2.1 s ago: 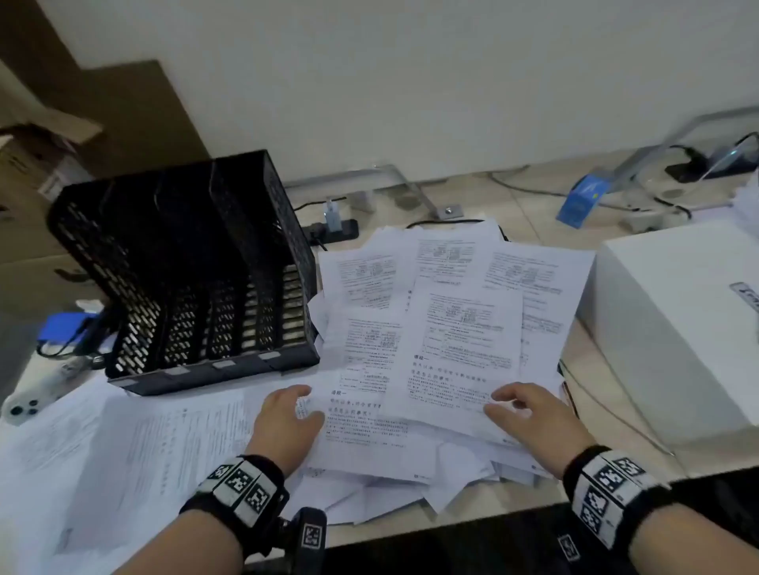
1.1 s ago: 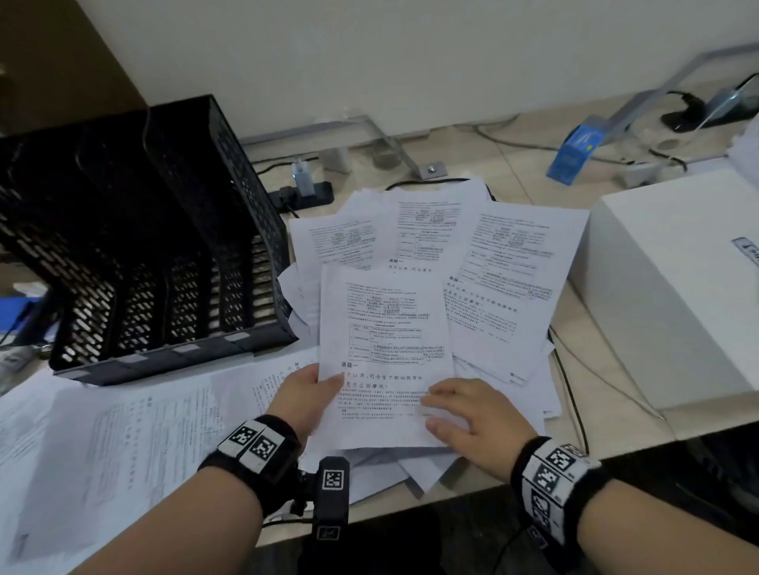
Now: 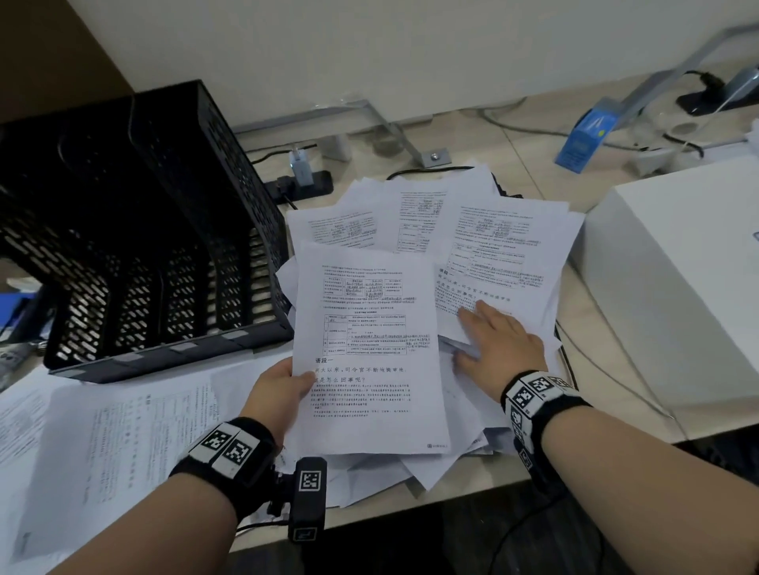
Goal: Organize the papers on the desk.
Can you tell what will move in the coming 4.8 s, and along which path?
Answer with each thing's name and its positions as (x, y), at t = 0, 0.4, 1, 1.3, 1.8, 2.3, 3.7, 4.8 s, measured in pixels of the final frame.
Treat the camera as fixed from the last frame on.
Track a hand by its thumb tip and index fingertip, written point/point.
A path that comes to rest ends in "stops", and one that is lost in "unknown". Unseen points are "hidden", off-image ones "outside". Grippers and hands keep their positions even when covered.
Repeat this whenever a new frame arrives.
printed paper sheet: (368, 349) (353, 344) hidden hidden hidden hidden hidden hidden
printed paper sheet: (498, 273) (436, 292) hidden hidden hidden hidden hidden hidden
stack of printed papers: hidden hidden (360, 342) (358, 332) (353, 320) (397, 324) (520, 299) (503, 299)
printed paper sheet: (421, 219) (421, 219) (421, 219) (421, 219) (432, 250) (479, 301) hidden hidden
printed paper sheet: (342, 229) (342, 229) (342, 229) (342, 229) (342, 229) (342, 229) (374, 233) hidden
printed paper sheet: hidden hidden hidden hidden hidden hidden (381, 378) (368, 394)
left hand: (310, 377)/(320, 366) (300, 379)/(308, 369) (324, 369)/(328, 365) (314, 363)/(320, 353) (309, 356)/(315, 342) (350, 344)/(354, 332) (345, 288)/(352, 278) (356, 394)/(314, 323)
right hand: (456, 352)/(462, 307) (496, 306)/(489, 299) (381, 381)/(373, 369) (483, 301)/(496, 288) (482, 326)/(478, 320) (486, 380)/(471, 359) (548, 341)/(544, 324) (524, 335)/(522, 328)

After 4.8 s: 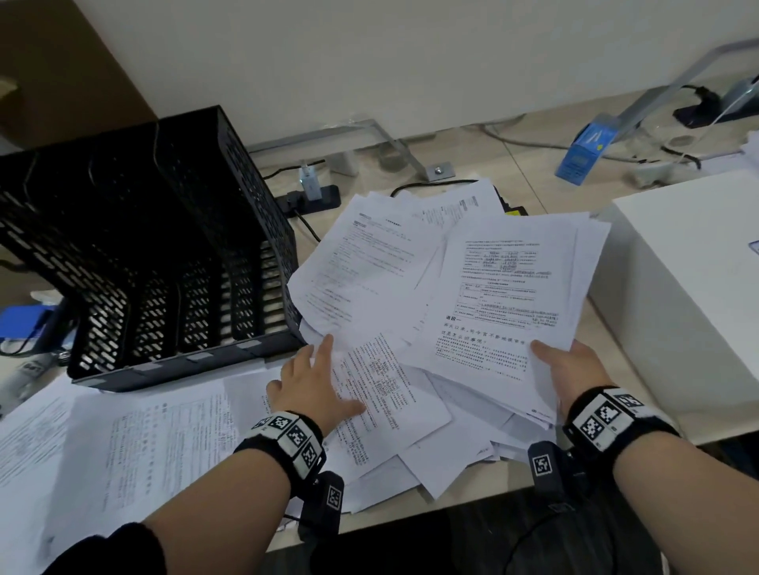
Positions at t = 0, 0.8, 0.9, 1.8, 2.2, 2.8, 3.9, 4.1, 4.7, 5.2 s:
stack of printed papers: (508, 308) (515, 294) (537, 288) (427, 346) (425, 325) (457, 198) (384, 265) stops
printed paper sheet: (377, 401) (365, 405) (363, 387) hidden hidden hidden hidden hidden hidden hidden
printed paper sheet: (148, 456) (148, 456) (148, 456) (148, 456) (148, 456) (148, 456) (148, 456) (148, 456) (188, 463) (228, 470)
printed paper sheet: hidden hidden hidden hidden hidden hidden (305, 442) (305, 441) (339, 436) (362, 436)
left hand: (366, 401)/(324, 332) (320, 356)/(322, 367) (312, 343)/(315, 352) (352, 328)/(350, 335) (365, 346)/(371, 341) (301, 348)/(309, 346) (130, 479)/(83, 455) (77, 481)/(45, 472) (117, 475)/(129, 469) (180, 464)/(187, 464)
right hand: (529, 343)/(526, 336) (544, 331)/(540, 321) (558, 329)/(556, 320) (471, 347)/(462, 346) (462, 338)/(458, 324) (511, 266)/(502, 252) (318, 379)/(335, 379) (320, 383)/(321, 388) (332, 370)/(339, 369) (332, 364)/(327, 358)

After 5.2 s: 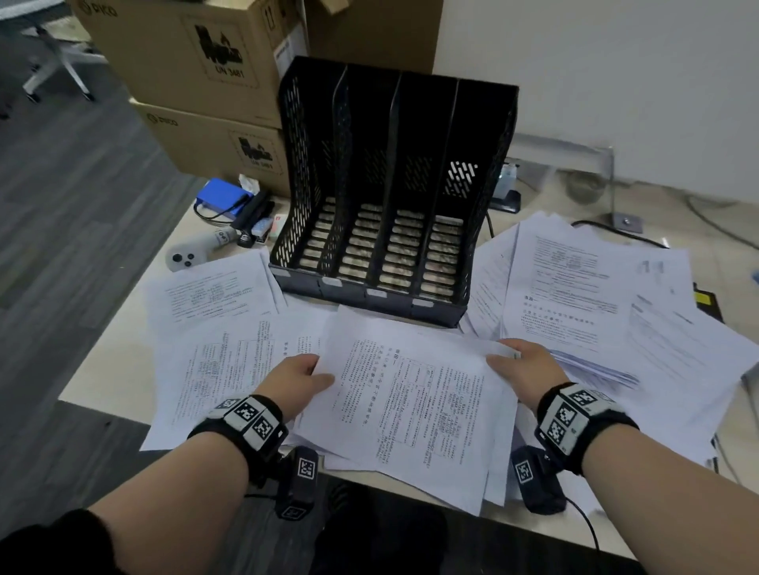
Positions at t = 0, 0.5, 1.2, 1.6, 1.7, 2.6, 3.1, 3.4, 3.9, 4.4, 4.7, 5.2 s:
stack of printed papers: (572, 296) (572, 296) (572, 296) (566, 294) (565, 293) (558, 289) stops
printed paper sheet: (403, 405) (488, 407) (543, 362) (576, 301) (587, 293) hidden hidden hidden hidden hidden hidden hidden
printed paper sheet: (500, 433) (599, 434) (684, 340) (656, 347) (669, 340) hidden hidden hidden hidden hidden hidden hidden
printed paper sheet: (231, 373) (231, 373) (231, 373) (231, 373) (231, 373) (231, 373) (231, 373) (231, 373) (266, 380) (278, 371) (279, 391) (308, 322)
left hand: (331, 376)/(334, 379) (397, 337)/(398, 349) (446, 342)/(456, 319) (492, 331)/(492, 304) (511, 332)/(513, 305) (421, 358)/(431, 355) (358, 364)/(371, 357) (245, 394)/(246, 372) (158, 419)/(145, 392) (174, 403)/(181, 394) (162, 384)/(169, 385) (123, 398)/(116, 397)
right hand: (489, 356)/(485, 349) (593, 338)/(580, 348) outside (692, 434)/(685, 412) (682, 426)/(676, 400) (633, 348)/(629, 343) (574, 327)/(569, 333) (430, 348)/(429, 358) (341, 361)/(341, 373) (344, 380)/(339, 368) (328, 328)/(334, 299) (339, 293)/(334, 295)

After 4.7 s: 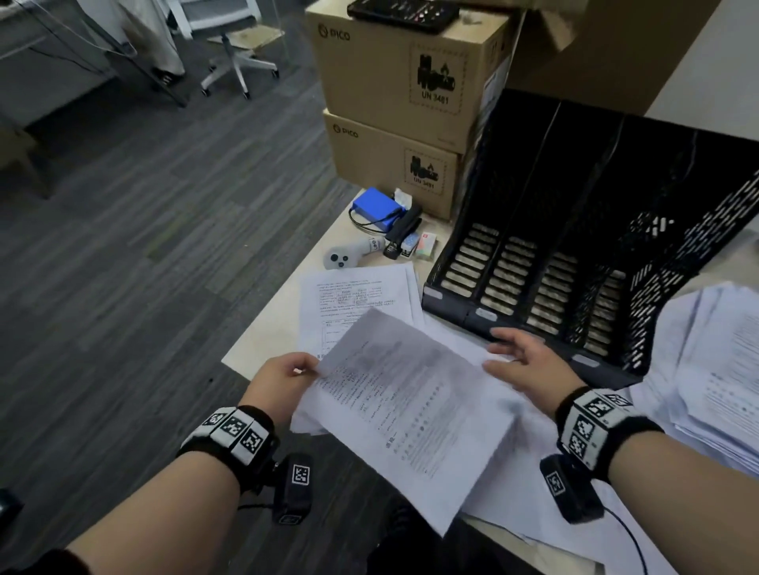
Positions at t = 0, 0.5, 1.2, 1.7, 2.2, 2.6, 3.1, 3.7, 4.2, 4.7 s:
printed paper sheet: (409, 409) (449, 348) (437, 345) (412, 368) (398, 391) (381, 387) (519, 266) (662, 307) outside outside
printed paper sheet: (353, 308) (353, 308) (336, 356) (331, 386) (318, 365) hidden hidden hidden hidden hidden
left hand: (316, 375)/(324, 378) (278, 377)/(271, 375) (293, 414)/(283, 419) (325, 438)/(341, 428) (330, 440)/(345, 415) (346, 406)/(347, 388) (322, 379)/(336, 373) (433, 396)/(435, 388) (461, 410)/(456, 397) (680, 438)/(691, 446)
right hand: (482, 362)/(488, 333) (497, 329)/(492, 330) (486, 332)/(480, 335) (458, 349)/(454, 349) (432, 370)/(430, 354) (419, 377)/(413, 361) (533, 294)/(543, 294) (678, 331)/(709, 351) outside outside

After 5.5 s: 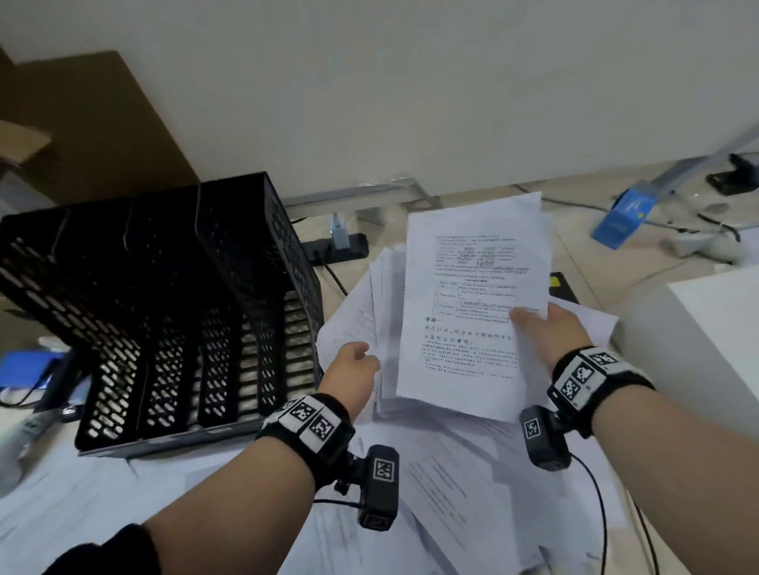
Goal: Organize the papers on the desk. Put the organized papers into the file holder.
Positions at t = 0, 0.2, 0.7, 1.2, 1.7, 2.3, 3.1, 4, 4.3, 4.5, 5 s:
stack of printed papers: (389, 332) (443, 335) (443, 325) (448, 343) (495, 394) (486, 385) (505, 388) (465, 382) (358, 387) (272, 394) (153, 391)
left hand: (370, 361)/(368, 344) (378, 353)/(372, 342) (389, 359)/(380, 356) (394, 388)/(400, 364) (394, 403)/(395, 378) (406, 398)/(410, 387) (432, 405)/(444, 401) (372, 389)/(385, 387) (263, 425)/(268, 419) (182, 446)/(185, 434) (63, 472)/(71, 419)
right hand: (517, 308)/(515, 308) (492, 320)/(501, 316) (503, 362)/(517, 345) (507, 388)/(509, 388) (560, 402)/(552, 382) (614, 422)/(621, 391) (570, 422)/(574, 405) (568, 386)/(559, 379) (454, 413)/(444, 398) (359, 405)/(343, 410) (68, 410)/(16, 380)

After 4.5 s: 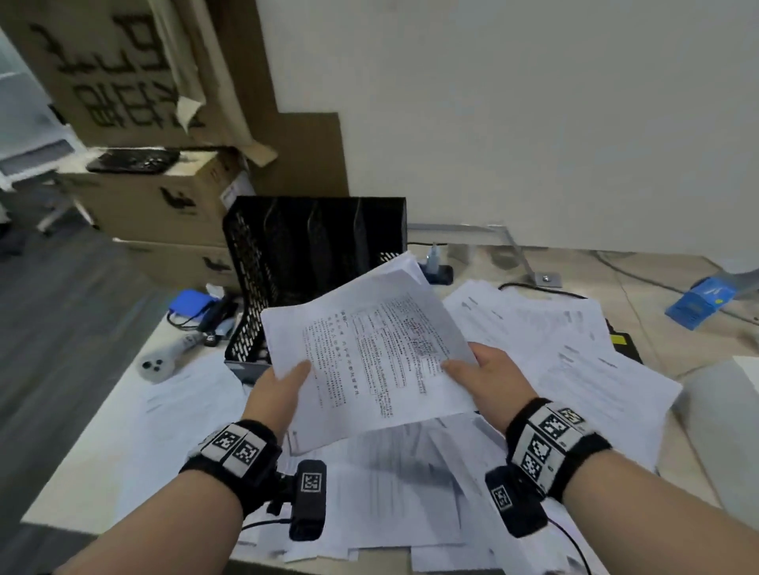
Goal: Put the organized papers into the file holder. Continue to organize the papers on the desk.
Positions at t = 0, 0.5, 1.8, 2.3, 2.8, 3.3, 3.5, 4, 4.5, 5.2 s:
stack of printed papers: (368, 356) (286, 330) (281, 306) (254, 311) stops
printed paper sheet: (605, 397) (605, 397) (605, 397) (605, 397) (605, 397) (605, 397) (605, 397) (587, 451) (582, 442) (550, 433)
printed paper sheet: (498, 322) (498, 322) (498, 322) (498, 322) (498, 322) (498, 322) (498, 322) (476, 341) (472, 346) (492, 366)
left hand: (312, 361)/(310, 359) (224, 363)/(234, 332) (240, 325)/(249, 328) (335, 382)/(339, 392) (449, 422)/(465, 421) (498, 435)/(516, 403) (515, 433)/(526, 424) (497, 428)/(497, 384) (453, 410)/(454, 377) (532, 479)/(534, 442)
right hand: (446, 363)/(436, 360) (282, 301)/(255, 278) (250, 297)/(257, 299) (392, 348)/(387, 356) (620, 473)/(610, 480) (648, 511)/(638, 514) (639, 510)/(631, 525) (641, 485)/(631, 479) (632, 473)/(620, 469) (580, 452)/(573, 444)

